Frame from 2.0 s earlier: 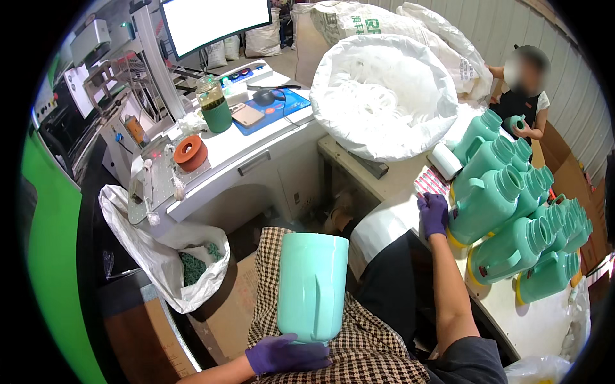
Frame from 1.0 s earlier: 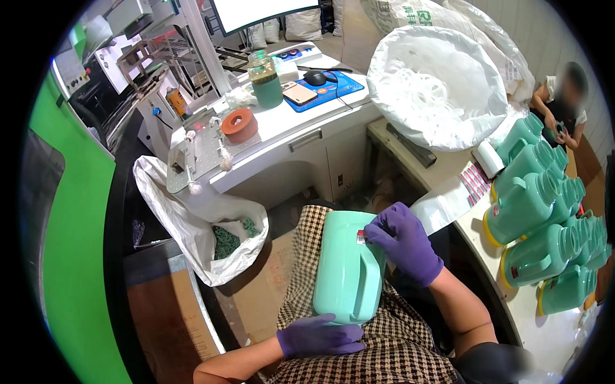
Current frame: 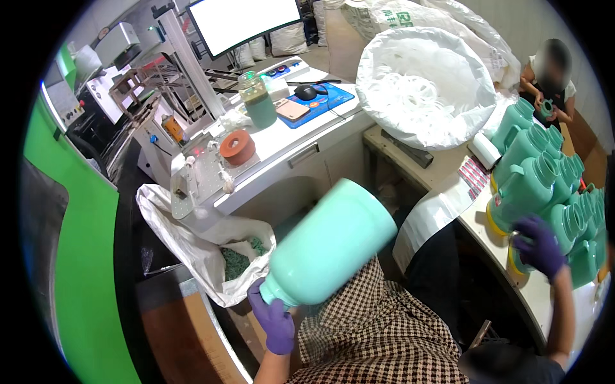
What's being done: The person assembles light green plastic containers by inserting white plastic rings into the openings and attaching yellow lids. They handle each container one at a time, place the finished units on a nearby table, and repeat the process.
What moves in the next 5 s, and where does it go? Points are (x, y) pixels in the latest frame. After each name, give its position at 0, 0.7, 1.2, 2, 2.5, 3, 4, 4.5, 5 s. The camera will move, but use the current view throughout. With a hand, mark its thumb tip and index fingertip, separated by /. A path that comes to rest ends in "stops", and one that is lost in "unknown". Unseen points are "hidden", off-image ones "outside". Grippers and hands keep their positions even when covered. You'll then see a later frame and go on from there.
light green plastic container: (329, 245) (405, 226) (370, 220) (189, 154) (193, 143) (192, 152) stops
light green container with yellow base: (548, 240) (521, 348) (521, 348) (521, 348) (521, 348) (521, 348) (518, 349) (547, 230) (544, 241)
yellow lid: hidden hidden hidden (392, 266) (384, 267) (462, 196) (460, 173) stops
left hand: (280, 297)/(265, 279) (362, 264)/(391, 270) (302, 271)/(299, 252) (220, 174)/(200, 166) (225, 166)/(189, 157) (330, 236)/(328, 226) (375, 285)/(376, 282) (397, 283)/(399, 276) (239, 312)/(235, 308)
right hand: (522, 244)/(521, 229) (533, 312)/(544, 302) (583, 274)/(596, 253) (408, 258)/(395, 253) (405, 251)/(387, 251) (443, 220)/(454, 197) (536, 337)/(544, 340) (569, 210)/(572, 212) (488, 243)/(493, 233)

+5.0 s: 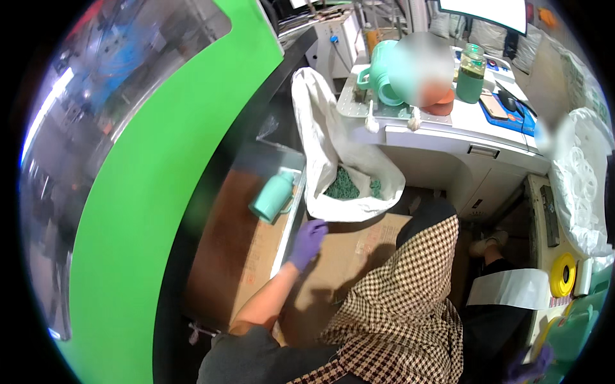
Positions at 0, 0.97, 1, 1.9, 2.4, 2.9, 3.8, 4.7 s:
light green plastic container: (273, 197) (300, 192) (314, 200) (413, 259) (399, 241) (397, 237) (392, 267) (393, 255)
green plastic cross-shaped scrap: hidden hidden hidden (412, 263) hidden hidden (403, 181) hidden
left hand: (320, 231)/(319, 225) (306, 235)/(301, 224) (314, 245)/(310, 232) (418, 281)/(413, 222) (431, 293)/(454, 274) (430, 288)/(448, 265) (391, 295)/(387, 279) (397, 275)/(387, 260)
right hand: (534, 345)/(543, 341) (452, 292)/(467, 270) (446, 293)/(468, 260) (404, 302)/(437, 261) (422, 307)/(419, 298) (430, 298)/(438, 296) (386, 220)/(404, 176) (593, 175)/(598, 183)

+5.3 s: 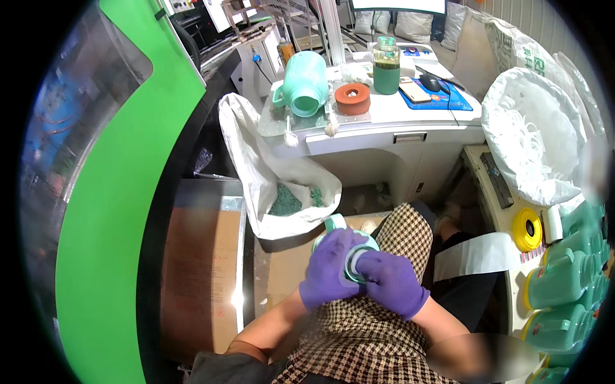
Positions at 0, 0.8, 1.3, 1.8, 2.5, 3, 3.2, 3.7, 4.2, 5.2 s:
light green plastic container: (306, 84) (306, 84) (306, 84) (306, 84) (306, 84) (306, 84) (306, 84) (306, 84) (306, 84) (482, 267)
light green plastic container: (348, 252) (376, 238) (396, 262) (400, 261) (390, 261) (399, 261) (397, 262) (403, 261) (273, 235) (296, 88)
red and white barcode sticker: hidden hidden hidden hidden hidden hidden (491, 240) (423, 236) hidden hidden
left hand: (367, 279)/(361, 235) (366, 293)/(377, 273) (359, 317)/(382, 335) (368, 331)/(389, 337) (363, 325)/(386, 335) (372, 327)/(395, 338) (373, 322)/(398, 341) (371, 325)/(397, 345) (250, 284)/(220, 257) (326, 116)/(306, 101)
right hand: (366, 281)/(358, 270) (398, 295)/(397, 283) (515, 258)/(521, 257) (516, 255)/(520, 258) (518, 252)/(523, 252) (521, 258)/(523, 259) (496, 244)/(494, 243) (427, 232)/(432, 229) (370, 178)/(362, 152) (498, 323)/(507, 315)

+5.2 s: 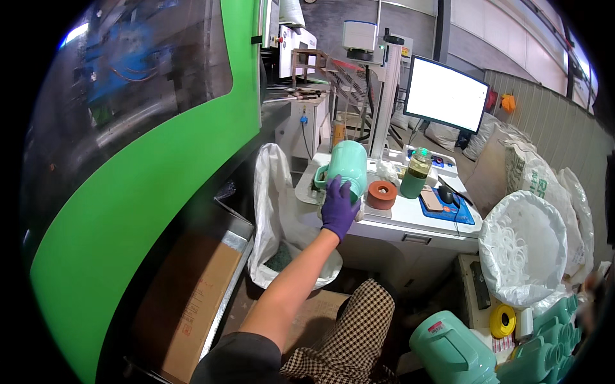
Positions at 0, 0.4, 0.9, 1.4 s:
light green plastic container: (454, 351) (420, 368) (399, 360) (404, 345)
light green plastic container: (346, 169) (349, 164) (393, 183) (393, 183)
red and white barcode sticker: (436, 327) (376, 349) hidden hidden
left hand: (358, 201)/(348, 182) (356, 191)/(342, 167) outside/(397, 360) (352, 356)/(368, 320)
right hand: outside outside outside/(359, 380) (412, 360)/(421, 352)

